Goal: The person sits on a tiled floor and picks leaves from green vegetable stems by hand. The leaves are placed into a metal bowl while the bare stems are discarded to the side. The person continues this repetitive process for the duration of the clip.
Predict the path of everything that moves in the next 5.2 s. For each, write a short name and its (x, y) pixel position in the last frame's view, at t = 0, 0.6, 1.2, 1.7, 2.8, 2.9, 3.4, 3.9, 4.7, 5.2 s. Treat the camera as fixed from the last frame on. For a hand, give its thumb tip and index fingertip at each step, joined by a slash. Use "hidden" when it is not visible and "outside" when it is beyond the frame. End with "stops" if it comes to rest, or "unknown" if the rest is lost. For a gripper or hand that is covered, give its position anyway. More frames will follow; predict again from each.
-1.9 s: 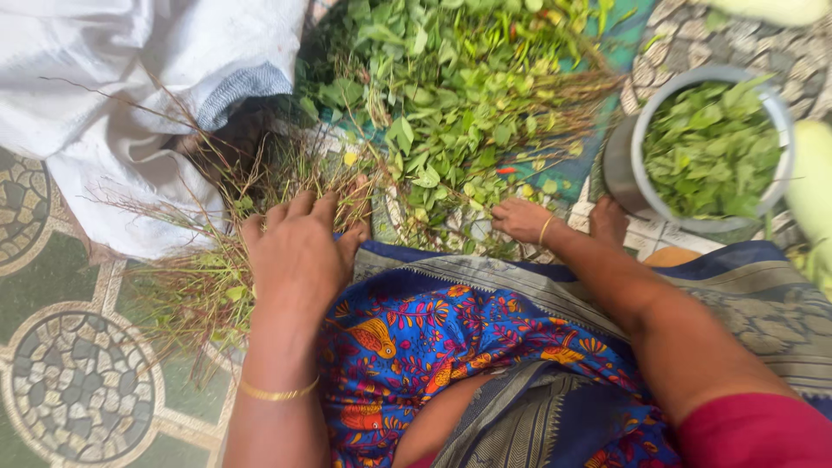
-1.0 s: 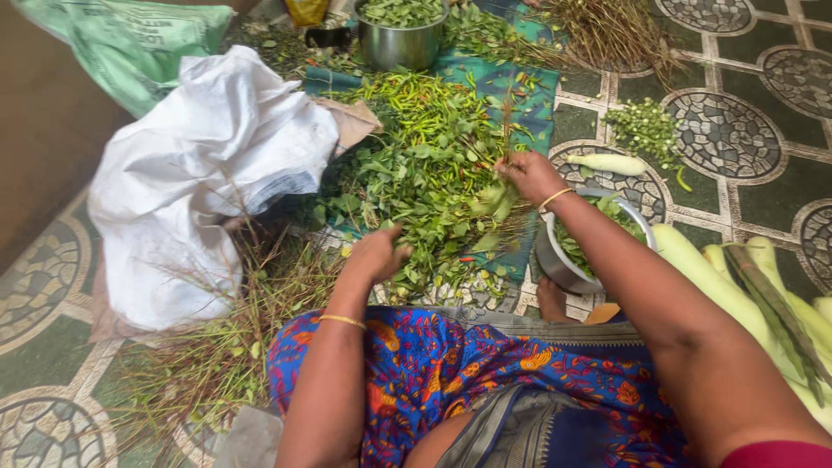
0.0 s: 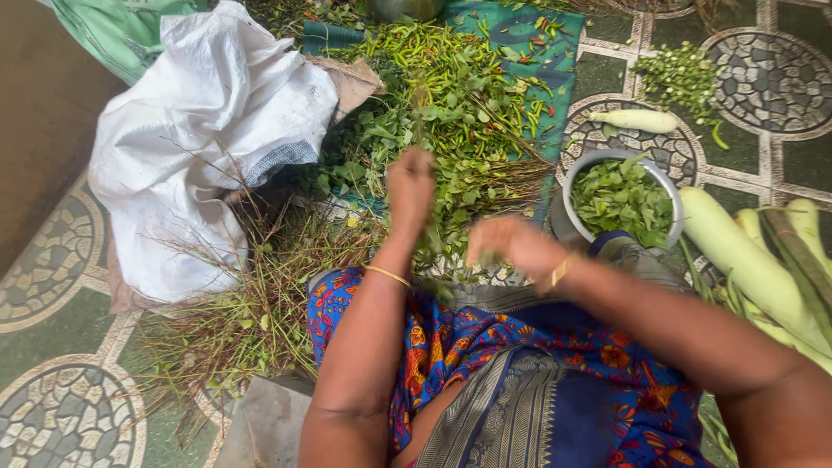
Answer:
leafy green stem bunch: (421, 189) (499, 197) (462, 172) (493, 186) (449, 175) (454, 171) (475, 186) (440, 181) (463, 173) (452, 173)
left hand: (425, 154)/(427, 166) (498, 161)/(510, 159) (451, 129)/(458, 137) (483, 148)/(491, 160) (434, 127)/(439, 139) (435, 127)/(443, 139) (455, 132)/(463, 146) (437, 141)/(440, 150) (452, 138)/(459, 152) (445, 134)/(451, 147)
right hand: (471, 246)/(470, 264) (511, 170)/(505, 186) (523, 198)/(511, 203) (503, 222)/(490, 223) (533, 179)/(527, 191) (525, 180)/(514, 186) (494, 219)/(480, 227) (558, 179)/(552, 182) (650, 191)/(664, 191) (616, 182)/(623, 177)

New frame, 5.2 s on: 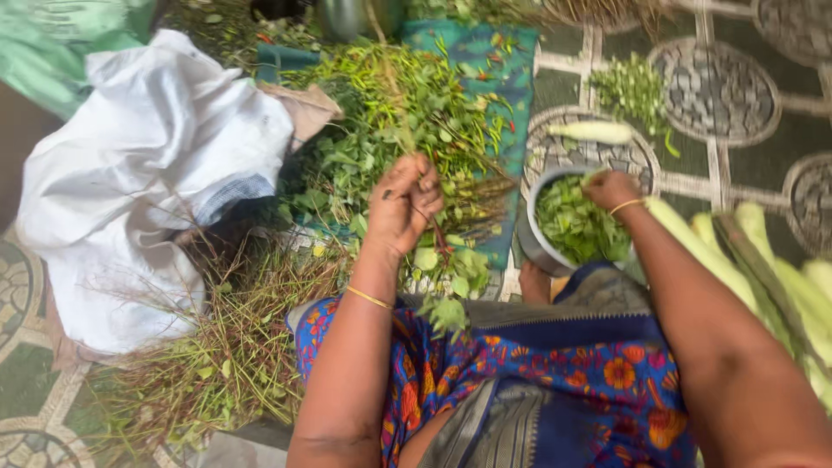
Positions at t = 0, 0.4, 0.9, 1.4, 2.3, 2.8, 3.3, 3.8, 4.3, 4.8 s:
leafy green stem bunch: (422, 195) (437, 205) (442, 204) (400, 206) (455, 212) (440, 209) (343, 197) (446, 197) (402, 200) (391, 196)
small bunch of green leaves: hidden hidden hidden (516, 221) (463, 260) (457, 259) (489, 284) (503, 222) (493, 242) (465, 264)
left hand: (413, 157)/(420, 170) (414, 164)/(420, 178) (425, 162)/(439, 171) (391, 159)/(397, 168) (468, 179)/(468, 191) (450, 167)/(454, 174) (329, 147)/(330, 149) (445, 175)/(449, 182) (375, 156)/(386, 166) (349, 164)/(361, 169)
right hand: (579, 191)/(586, 185) (467, 246)/(443, 253) (452, 226)/(449, 223) (505, 201)/(498, 214) (455, 259)/(455, 257) (449, 254)/(450, 259) (475, 262)/(478, 275) (496, 195)/(486, 202) (490, 217)/(484, 224) (457, 254)/(459, 233)

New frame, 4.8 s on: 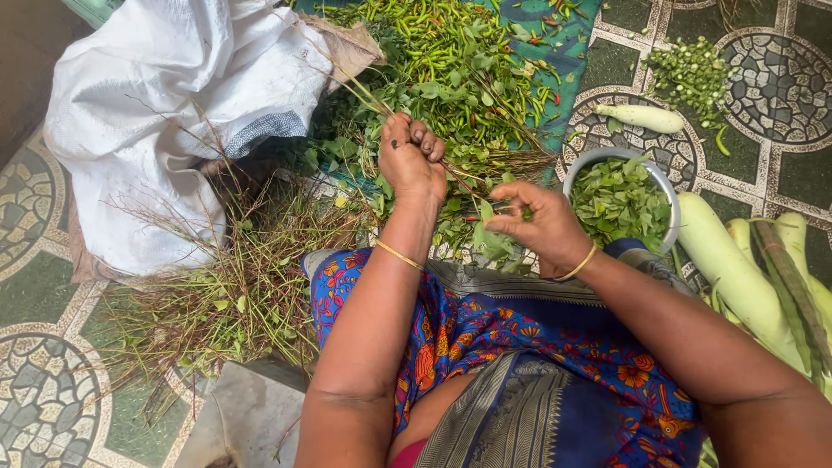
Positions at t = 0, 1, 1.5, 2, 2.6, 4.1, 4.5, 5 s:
leafy green stem bunch: (432, 156) (424, 138) (430, 138) (446, 151) (444, 148) (420, 162) (282, 136) (444, 145)
handful of green leaves: hidden hidden hidden hidden hidden (460, 281) (491, 353) (525, 238)
small bunch of green leaves: (498, 237) (627, 180) hidden hidden hidden hidden hidden hidden
left hand: (393, 116)/(404, 123) (421, 119)/(425, 132) (427, 111)/(432, 120) (432, 108)/(441, 120) (439, 113)/(451, 121) (351, 107)/(367, 106) (201, 123)/(212, 115) (453, 132)/(467, 144)
right hand: (491, 226)/(496, 204) (624, 175)/(644, 166) (591, 157)/(591, 156) (469, 218)/(467, 208) (457, 223)/(472, 227) (464, 250)/(462, 257) (473, 301)/(473, 318) (523, 191)/(514, 214)

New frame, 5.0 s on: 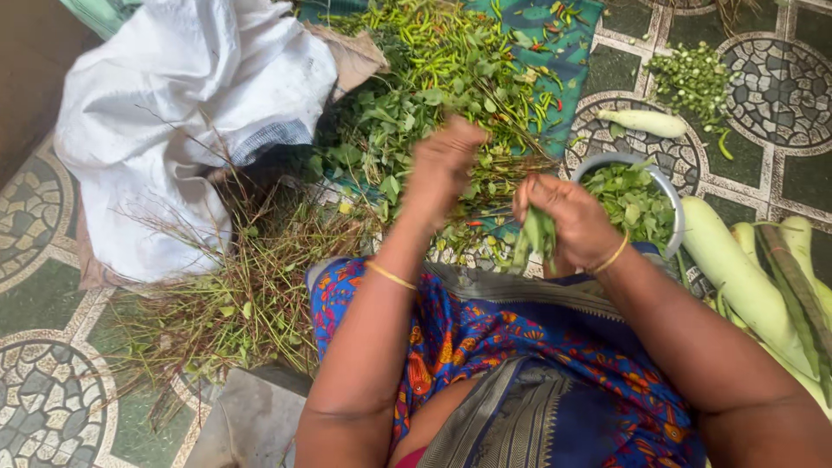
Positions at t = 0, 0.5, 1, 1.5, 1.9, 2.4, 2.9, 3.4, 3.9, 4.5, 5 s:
leafy green stem bunch: (452, 143) (498, 138) (403, 120) (421, 132) (422, 148) hidden hidden hidden hidden hidden hidden
handful of green leaves: (534, 234) (516, 227) (475, 357) (513, 233) (514, 242) (527, 195) (524, 189) (519, 192) (513, 206) (504, 223) (517, 214)
left hand: (461, 130)/(475, 141) (510, 157)/(511, 167) (428, 115)/(431, 126) (432, 120)/(444, 130) (413, 121)/(431, 135) (375, 180)/(353, 141) (516, 180)/(516, 165) (505, 175)/(506, 168) (496, 183)/(495, 173) (497, 169)/(499, 172) (431, 176)/(425, 152)
right hand: (533, 187)/(524, 210) (514, 183)/(501, 194) (454, 307)/(457, 329) (500, 202)/(485, 200) (488, 225)/(492, 241) (538, 166)/(532, 170) (540, 179)/(525, 166) (527, 198)/(516, 178) (520, 207)/(510, 189) (510, 223)/(500, 209) (530, 218)/(510, 196)

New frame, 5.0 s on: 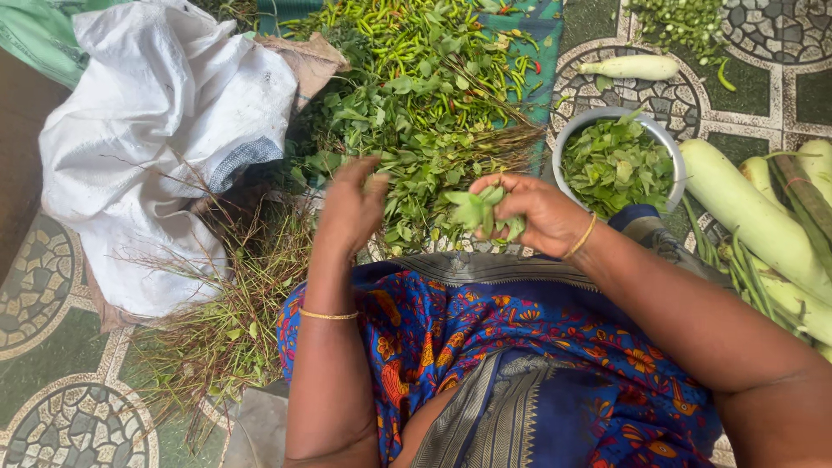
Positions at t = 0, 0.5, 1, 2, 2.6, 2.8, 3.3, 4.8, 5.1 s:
handful of green leaves: (482, 212) (664, 98) (604, 182) hidden hidden hidden hidden hidden hidden
single green leaf: hidden hidden hidden hidden (610, 181) (610, 185) (650, 172) hidden hidden
left hand: (387, 186)/(379, 160) (417, 231)/(413, 206) (379, 287)/(377, 253) (356, 294)/(356, 262) (349, 302)/(350, 268) (347, 303)/(348, 270) (341, 306)/(342, 272) (323, 319)/(327, 295) (325, 315)/(327, 285)
right hand: (496, 214)/(472, 193) (676, 112)/(675, 80) (610, 180)/(619, 173) (586, 200)/(615, 179) (630, 175)/(625, 175) (634, 176)/(626, 176) (668, 164)/(664, 165) (665, 181)/(660, 182) (699, 223)/(701, 219)

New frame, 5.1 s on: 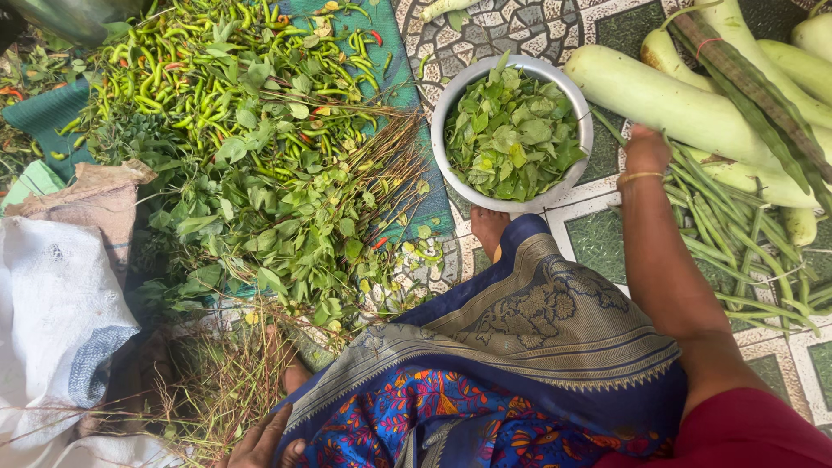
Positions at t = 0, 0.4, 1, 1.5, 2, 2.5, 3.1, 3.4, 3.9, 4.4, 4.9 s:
leafy green stem: hidden hidden hidden hidden hidden (355, 204) (311, 259) (286, 348) outside outside (261, 363)
left hand: (301, 442)/(288, 403) (305, 443)/(287, 400) (309, 437)/(286, 401) (243, 428)/(217, 410) (241, 429)/(220, 410) (210, 454)/(189, 436) (240, 423)/(211, 400) (239, 417)/(187, 389) outside/(257, 463) outside/(208, 463) (247, 345)/(258, 328)
right hand: (627, 125)/(627, 118) (595, 136)/(600, 128) (485, 159)/(463, 130) (399, 206)/(399, 199) (421, 216)/(418, 216) (375, 188)/(365, 180) (338, 210)/(330, 205) (313, 305)/(300, 294) outside unknown

